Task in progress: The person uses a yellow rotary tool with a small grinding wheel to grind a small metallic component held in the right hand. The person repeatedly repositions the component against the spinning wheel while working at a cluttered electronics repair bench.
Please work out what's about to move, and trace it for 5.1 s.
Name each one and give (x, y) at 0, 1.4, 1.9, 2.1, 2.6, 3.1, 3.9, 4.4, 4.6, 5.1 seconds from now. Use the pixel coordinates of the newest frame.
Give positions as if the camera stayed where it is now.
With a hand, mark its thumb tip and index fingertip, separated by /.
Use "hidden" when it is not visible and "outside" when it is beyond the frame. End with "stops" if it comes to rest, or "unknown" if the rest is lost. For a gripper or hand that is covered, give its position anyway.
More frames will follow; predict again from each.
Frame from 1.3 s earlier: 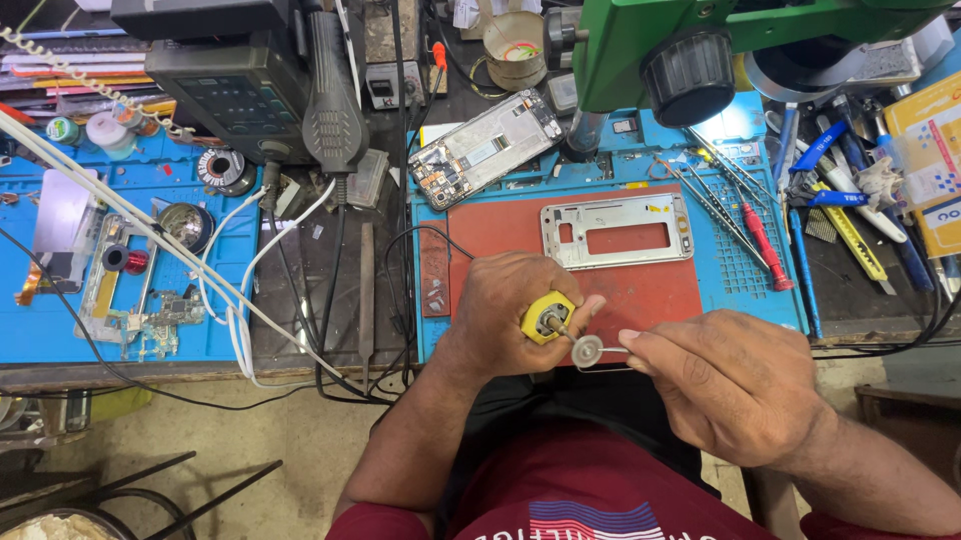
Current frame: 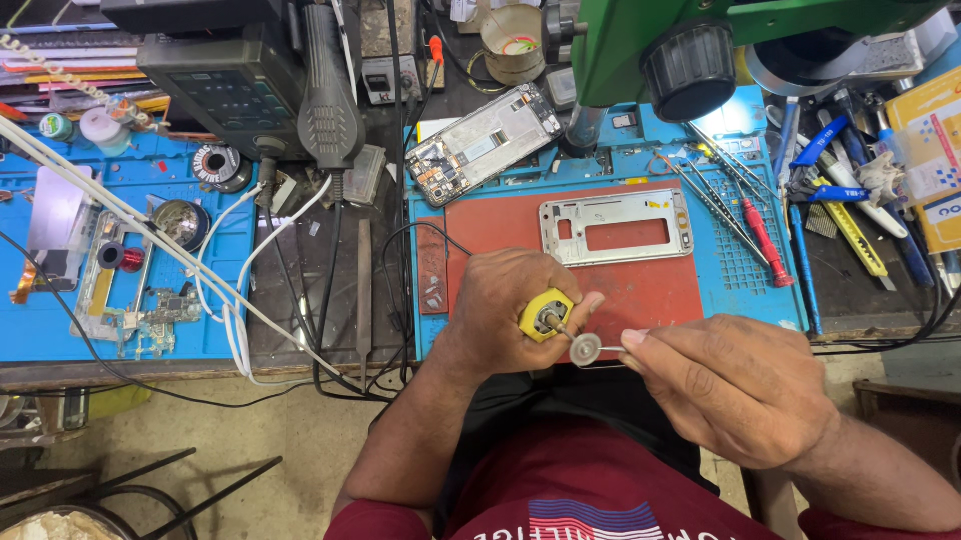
yellow rotary tool with grinding wheel: (547, 315) (544, 317) (537, 323) (535, 323) (531, 325) (532, 327) (536, 325) (524, 329) (512, 335) (502, 336)
thin metal rod-like component: (617, 349) (692, 313) (697, 302) (695, 300) (732, 319) hidden hidden hidden hidden hidden
left hand: (599, 307)/(569, 305) (596, 303)/(568, 305) (590, 308)/(563, 310) (591, 306)/(562, 308) (586, 305)/(559, 307) (586, 307)/(559, 309) (589, 304)/(565, 303) (576, 314)/(552, 310) (565, 318)/(542, 314) (559, 315)/(534, 312)
right hand: (637, 357)/(636, 335) (704, 322)/(695, 293) (693, 313)/(711, 280) (695, 312)/(709, 281) (759, 303)/(723, 300) (712, 327)/(693, 314) (787, 148)/(788, 132) (615, 104)/(618, 88) (606, 72)/(611, 55) (633, 47)/outside

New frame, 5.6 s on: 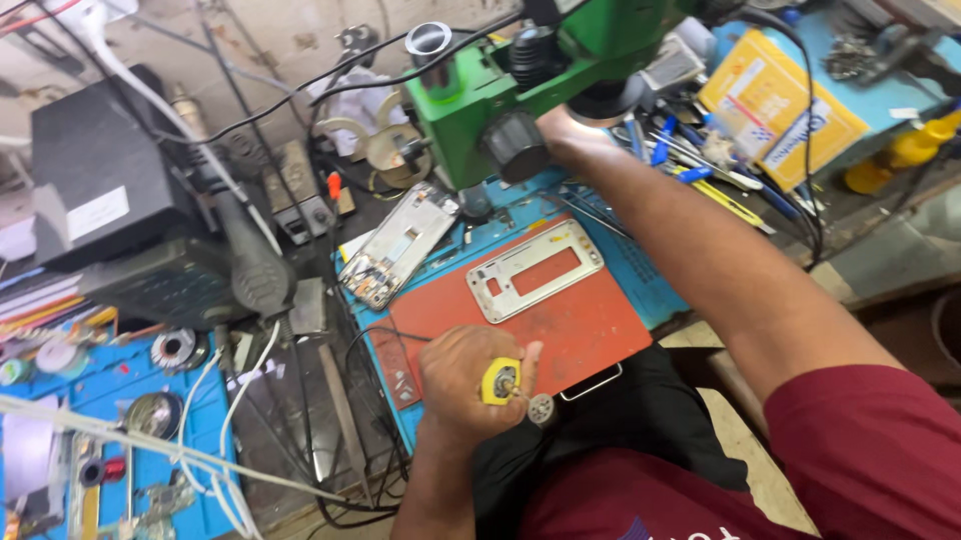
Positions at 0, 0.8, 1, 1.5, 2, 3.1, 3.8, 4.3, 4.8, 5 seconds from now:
yellow rotary tool with grinding wheel: (502, 381) (498, 372) (485, 363) (491, 360) stops
thin metal rod-like component: hidden hidden hidden (560, 384) (549, 369) stops
left hand: (532, 348)/(513, 358) (529, 343)/(503, 349) (524, 333)/(496, 340) (534, 331)/(506, 332) (536, 334)/(504, 341) stops
right hand: (497, 129)/(475, 95) (555, 193)/(530, 172) (599, 262)/(586, 256) (575, 377)/(570, 358) (571, 382)/(555, 362) stops

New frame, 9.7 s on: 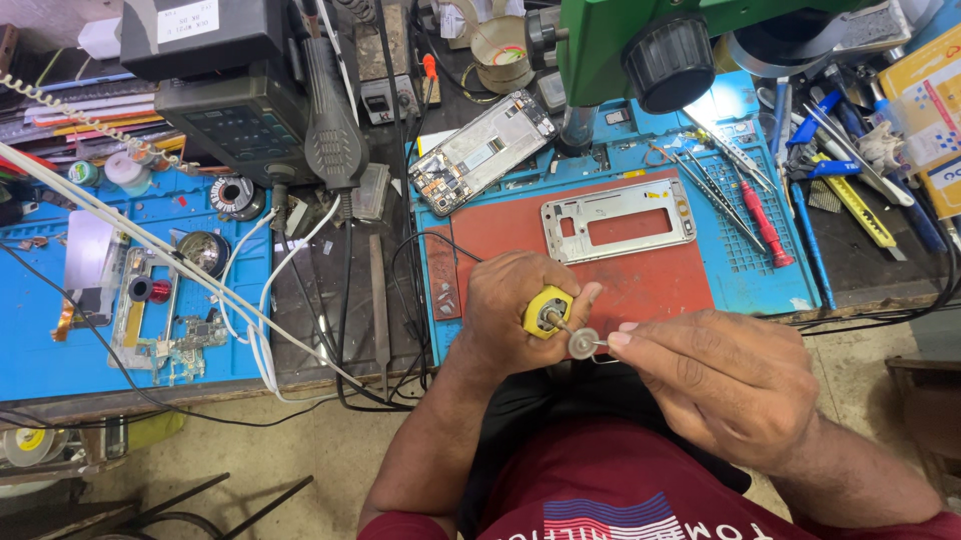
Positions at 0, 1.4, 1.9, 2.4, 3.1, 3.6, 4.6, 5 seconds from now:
right hand: (640, 360)/(623, 338) (630, 361)/(625, 344) (626, 359)/(625, 344) stops

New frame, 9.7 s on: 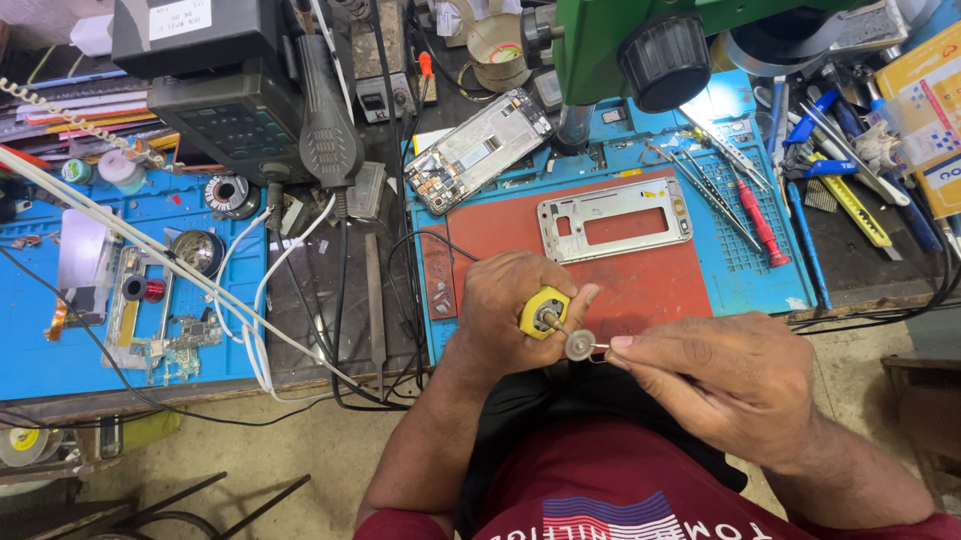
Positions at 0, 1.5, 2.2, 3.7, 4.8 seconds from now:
right hand: (624, 361)/(628, 343) (612, 359)/(616, 347) (601, 357)/(611, 348) (604, 358)/(616, 349) (609, 354)/(614, 344)

